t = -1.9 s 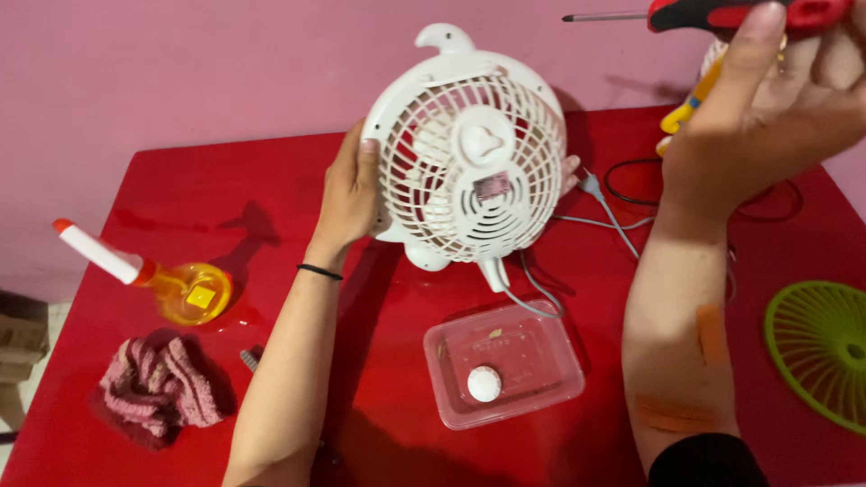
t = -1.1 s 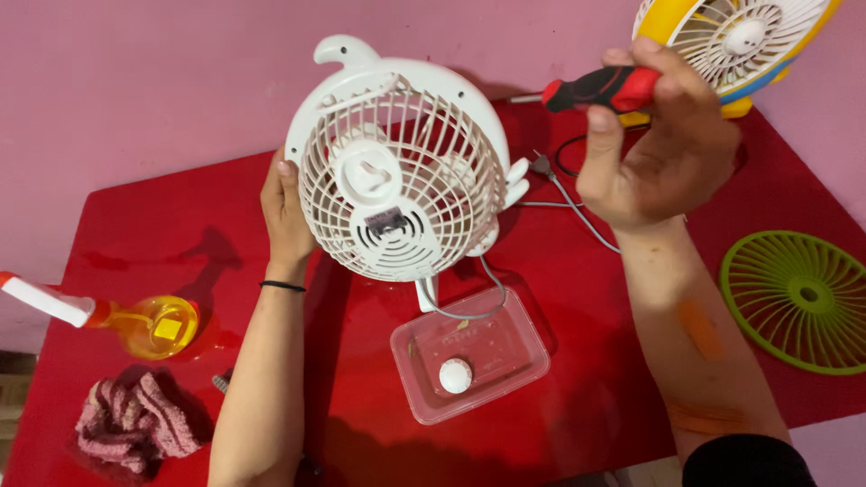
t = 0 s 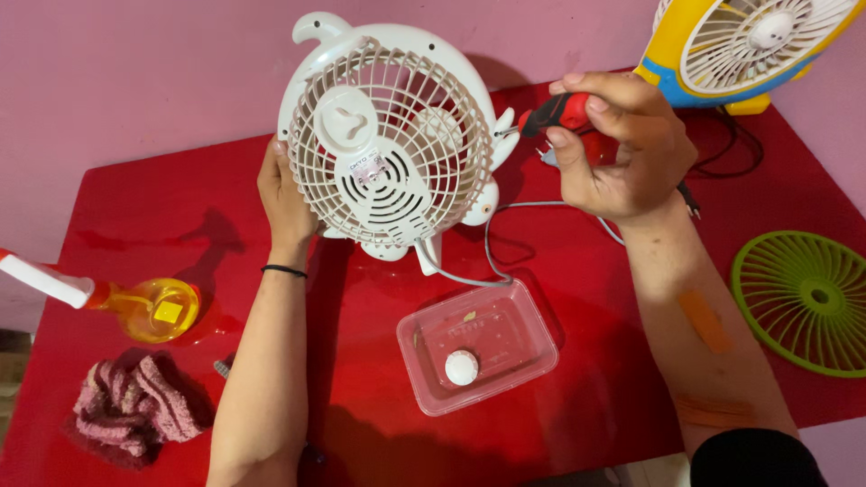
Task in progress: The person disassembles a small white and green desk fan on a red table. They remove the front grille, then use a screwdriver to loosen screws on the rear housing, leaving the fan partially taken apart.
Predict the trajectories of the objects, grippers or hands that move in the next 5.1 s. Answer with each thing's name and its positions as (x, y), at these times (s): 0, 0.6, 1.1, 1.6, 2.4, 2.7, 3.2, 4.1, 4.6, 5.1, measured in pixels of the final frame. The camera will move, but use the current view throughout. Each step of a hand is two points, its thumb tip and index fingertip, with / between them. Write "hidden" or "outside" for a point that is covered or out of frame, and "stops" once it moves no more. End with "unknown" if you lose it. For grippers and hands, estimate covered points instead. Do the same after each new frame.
white desk fan: (390, 142) (393, 142) (391, 152) (390, 156) (390, 160) (384, 154) stops
red and black screwdriver: (552, 115) (531, 119) (525, 134) (507, 148) (512, 147) (509, 149) (512, 144) (511, 141) stops
left hand: (277, 143)/(305, 131) (279, 141)/(309, 131) (282, 139)/(313, 145) (285, 141)/(313, 143) (284, 144)/(313, 150) stops
right hand: (551, 125)/(598, 109) (516, 132)/(557, 121) (490, 148)/(538, 140) (511, 138)/(537, 137) (513, 144)/(536, 141) (517, 152)/(532, 150) (526, 143)/(541, 140) (511, 145)/(547, 134) (517, 135)/(558, 130) (516, 136)/(552, 130)

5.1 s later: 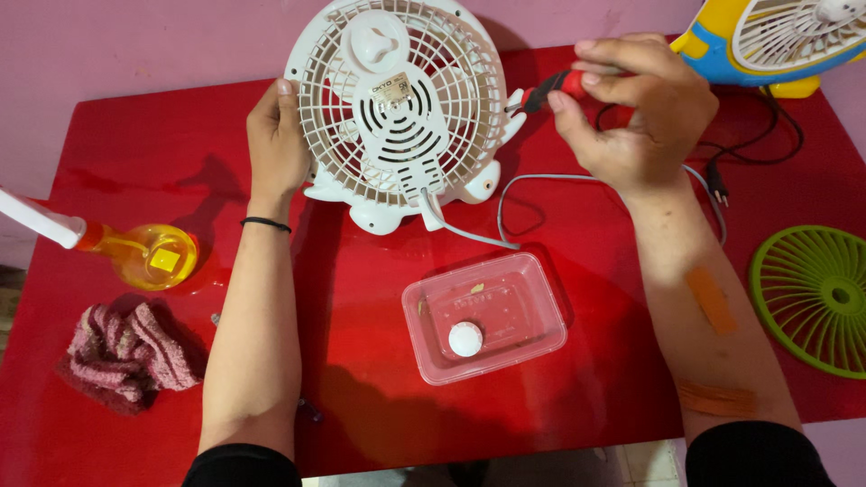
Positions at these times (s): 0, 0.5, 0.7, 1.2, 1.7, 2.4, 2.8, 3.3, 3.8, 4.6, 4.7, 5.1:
red and black screwdriver: (551, 91) (550, 88) (547, 92) (547, 88) (551, 86) (549, 81) (551, 90) (547, 95) (551, 103) (537, 174) (533, 178) (527, 186)
left hand: (284, 82)/(316, 97) (282, 81)/(314, 93) (280, 81)/(313, 87) (285, 82)/(316, 88) (283, 81)/(314, 92) (286, 79)/(315, 80) (286, 79)/(312, 73) (283, 80)/(311, 86) stops
right hand: (552, 92)/(597, 85) (551, 87)/(588, 74) (544, 105)/(585, 82) (569, 87)/(580, 76) (554, 89)/(591, 86) (567, 84)/(593, 82) (577, 96)/(576, 74) (555, 117)/(576, 96) (556, 124)/(589, 122) (579, 193)/(590, 186) (573, 198)/(582, 189) (559, 204)/(563, 199)

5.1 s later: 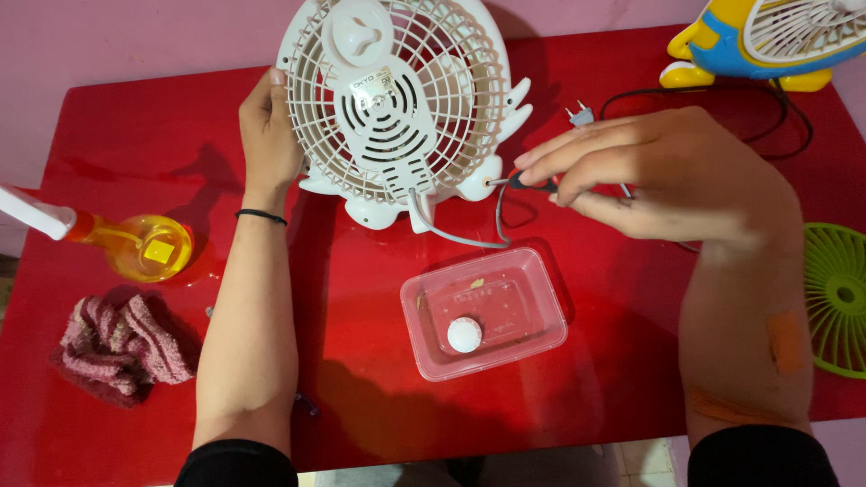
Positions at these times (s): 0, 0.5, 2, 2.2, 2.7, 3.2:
red and black screwdriver: (534, 181) (511, 180) (520, 149) (518, 146) (510, 165) (513, 165)
right hand: (567, 201)/(572, 196) (523, 212)/(515, 181) (548, 161)/(548, 147) (545, 166)/(551, 144) (539, 177)/(541, 161) (552, 191)/(541, 189)

